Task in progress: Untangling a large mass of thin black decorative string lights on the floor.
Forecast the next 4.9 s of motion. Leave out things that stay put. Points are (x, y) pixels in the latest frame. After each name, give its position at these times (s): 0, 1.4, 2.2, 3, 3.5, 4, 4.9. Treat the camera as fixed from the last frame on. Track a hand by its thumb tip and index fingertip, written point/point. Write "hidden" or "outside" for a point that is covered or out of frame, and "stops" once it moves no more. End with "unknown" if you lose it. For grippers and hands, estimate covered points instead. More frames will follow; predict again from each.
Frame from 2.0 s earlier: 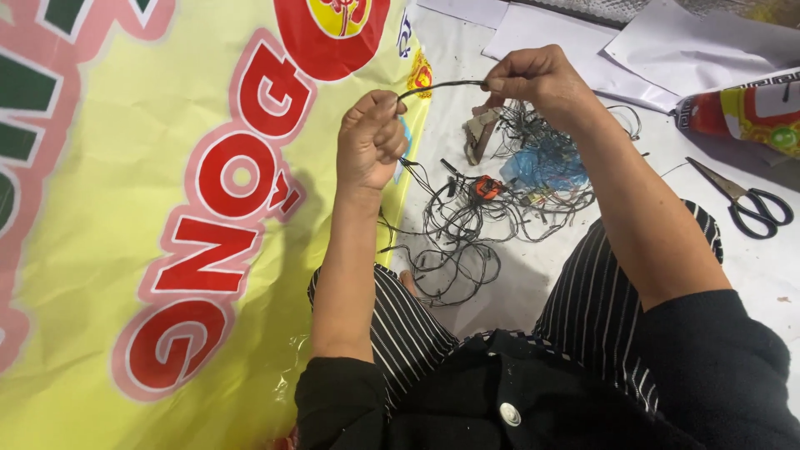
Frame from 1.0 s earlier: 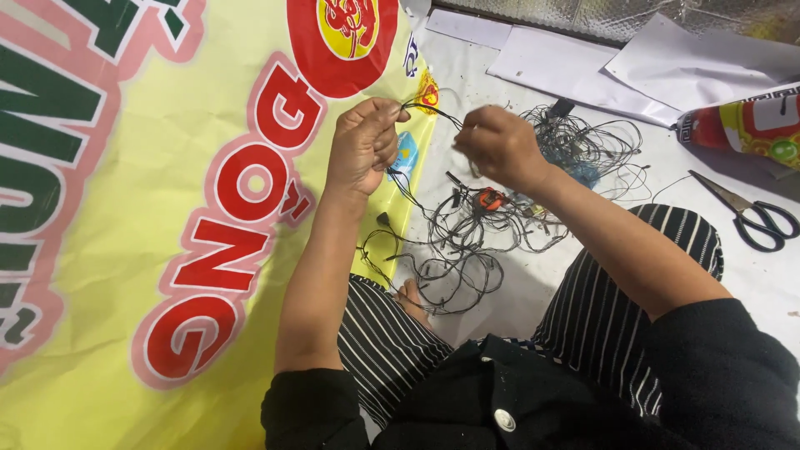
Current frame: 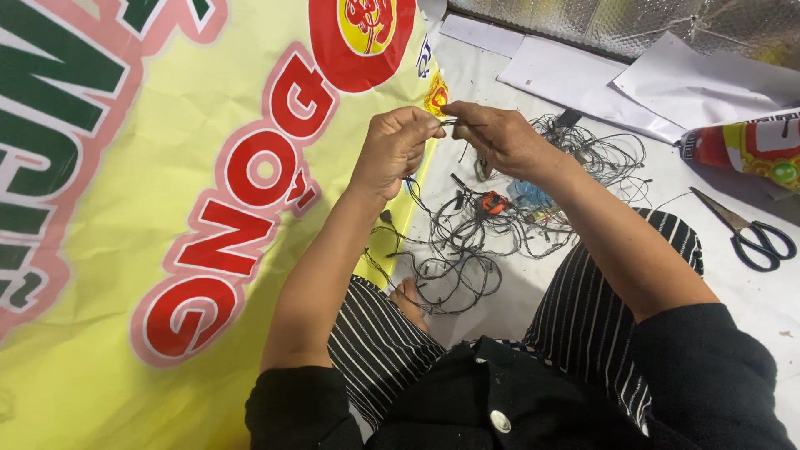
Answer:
tangled black string lights: (498, 206) (491, 213) (490, 211) (500, 205) (508, 204) (516, 203) (515, 202)
left hand: (433, 122)/(437, 131) (430, 123)/(426, 135) (425, 120)/(438, 142) (464, 77)/(468, 95) unknown
right hand: (459, 127)/(445, 111) (459, 130)/(455, 131) (494, 100)/(497, 105) (502, 76)/(502, 77) (543, 137)/(541, 97) (553, 115)/(569, 122) (571, 107)/(569, 97)

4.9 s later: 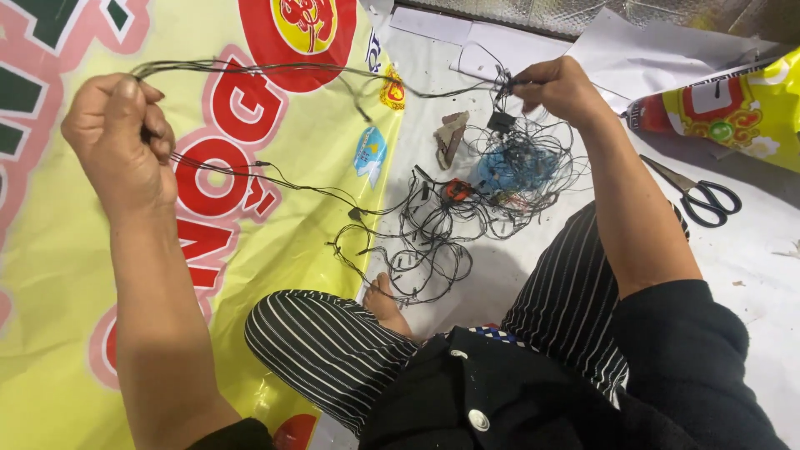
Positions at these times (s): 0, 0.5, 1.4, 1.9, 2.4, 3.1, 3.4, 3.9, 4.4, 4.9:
tangled black string lights: (469, 190) (473, 192) (483, 194) (481, 195) (480, 194) (489, 192) (478, 199) (459, 210) stops
left hand: (132, 82)/(144, 94) (240, 201)/(246, 196) (171, 180)/(178, 185) (204, 169)/(217, 160) (219, 182)/(230, 172) (180, 217)/(182, 208) (191, 208)/(192, 202) (158, 235)/(164, 234) (147, 241)/(151, 239) (397, 172)/(401, 186)
right hand: (516, 92)/(513, 83) (577, 36)/(582, 33) (651, 12)/(642, 20) (559, 77)/(549, 73) (653, 15)/(650, 23) (655, 33)/(653, 45) (563, 127)/(549, 106) (474, 198)/(439, 167) (471, 153)/(470, 147) (463, 143)/(464, 149)

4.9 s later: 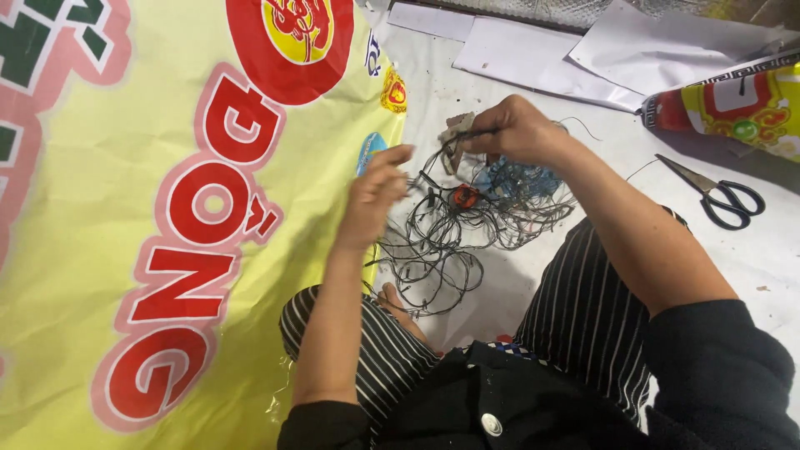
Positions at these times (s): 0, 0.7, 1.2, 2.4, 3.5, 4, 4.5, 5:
tangled black string lights: (465, 215) (464, 219) (467, 217) (466, 219) (467, 225) (471, 240) (479, 232) (478, 219)
left hand: (399, 180)/(404, 194) (432, 187)/(433, 206) (411, 194)/(413, 211) (372, 193)/(376, 208) (399, 202)/(402, 214) (447, 235)/(440, 248) (468, 268)/(455, 280) (446, 239)/(442, 251)
right hand: (467, 147)/(468, 152) (465, 150)/(458, 151) (479, 127)/(467, 138) (476, 141)/(473, 147) (463, 168)/(456, 166) (485, 229)/(482, 220) (477, 229)/(469, 223) (494, 126)/(485, 128)

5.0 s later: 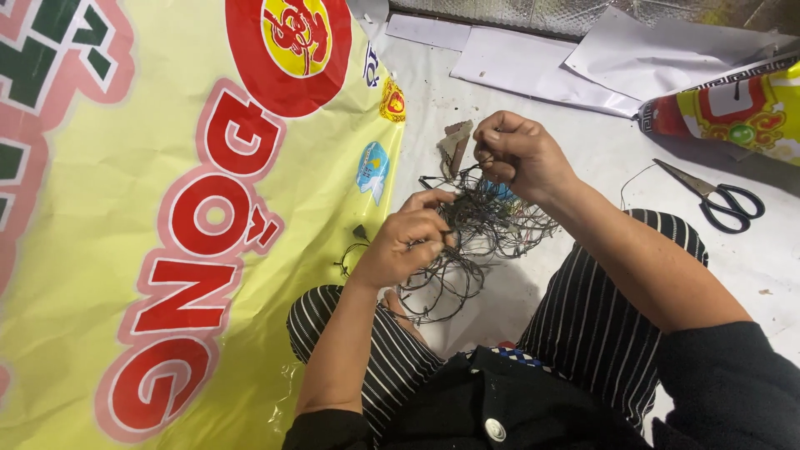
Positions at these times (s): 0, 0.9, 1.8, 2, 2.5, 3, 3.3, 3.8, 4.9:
tangled black string lights: (472, 225) (474, 236) (464, 227) (465, 229) (463, 239) (461, 224) stops
left hand: (441, 245)/(437, 257) (442, 230)/(436, 242) (412, 216)/(406, 235) (397, 213)/(392, 228) (400, 211)/(396, 227) (406, 206)/(403, 223) (350, 216)/(351, 224) (416, 196)/(413, 208) (395, 210)/(394, 226)
right hand: (488, 133)/(479, 134) (491, 184)/(484, 180) (492, 170)/(481, 162) (484, 187)/(473, 175) (486, 201)/(464, 191) (494, 139)/(494, 134) (511, 107)/(517, 107) (493, 146)/(486, 138) (495, 164)/(479, 128)

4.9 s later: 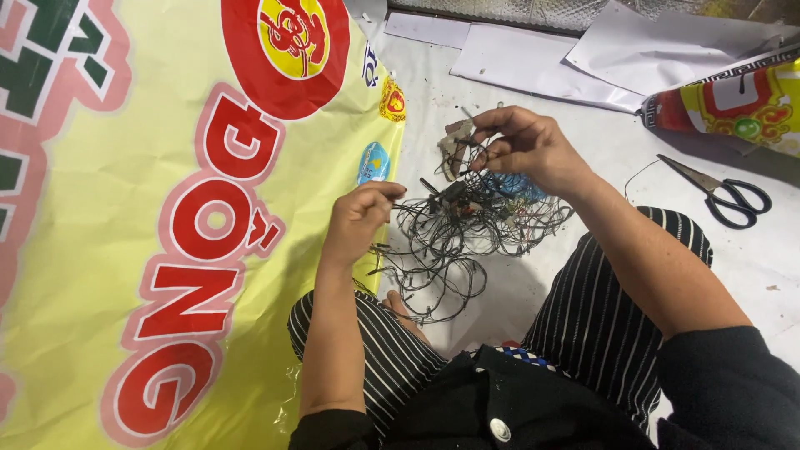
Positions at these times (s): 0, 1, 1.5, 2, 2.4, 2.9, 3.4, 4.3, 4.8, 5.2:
tangled black string lights: (465, 221) (480, 233) (473, 224) (485, 229) (481, 225) (475, 228) (466, 226) (464, 223) stops
left hand: (393, 208)/(393, 225) (481, 213)/(483, 223) (441, 206)/(440, 219) (468, 215)/(469, 225) (457, 214)/(459, 225) (440, 206)/(445, 219) (412, 198)/(413, 204) (377, 194)/(379, 199) (374, 193)/(373, 205) (383, 192)/(384, 207)
right hand: (493, 161)/(477, 124) (477, 195)/(455, 150) (501, 172)/(470, 127) (506, 189)/(461, 143) (491, 195)/(461, 154) (488, 171)/(482, 167) (481, 169)/(486, 175) (667, 48)/(663, 47) (620, 66)/(632, 54) (521, 133)/(519, 128)

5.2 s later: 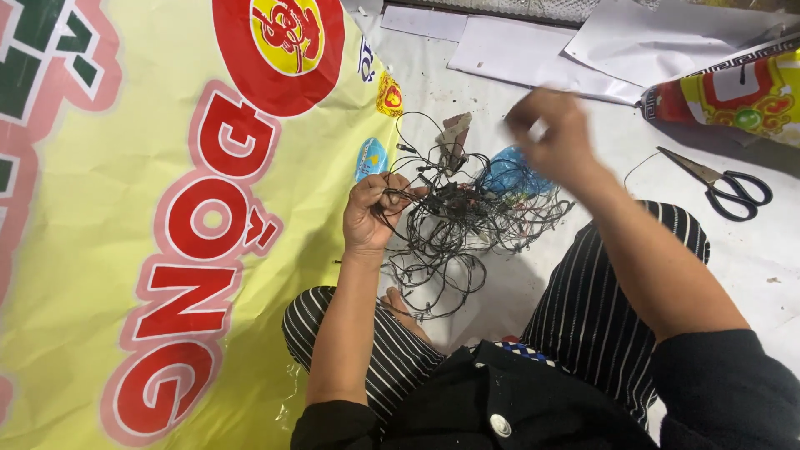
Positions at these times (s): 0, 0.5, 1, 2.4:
left hand: (378, 190)/(379, 205) (389, 195)/(389, 208) (398, 200)/(397, 212) (385, 171)/(392, 177)
right hand: (516, 129)/(514, 124) (450, 194)/(449, 189) (453, 184)/(454, 188) (636, 74)/(659, 51)

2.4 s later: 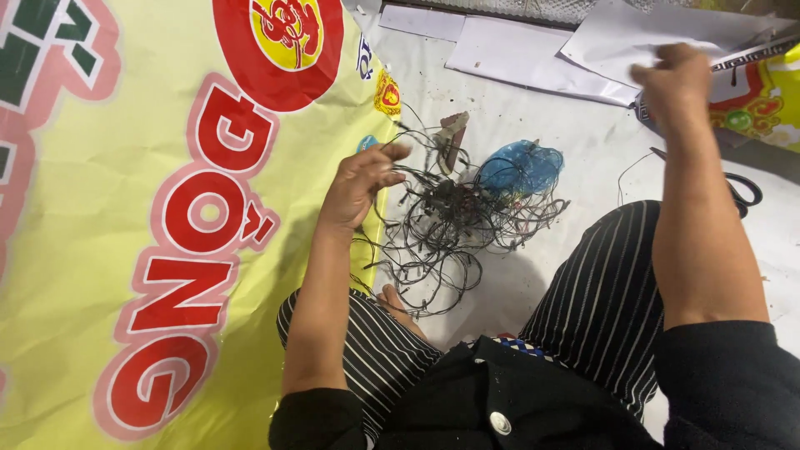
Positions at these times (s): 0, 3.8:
right hand: (636, 73)/(659, 51) (525, 166)/(517, 131)

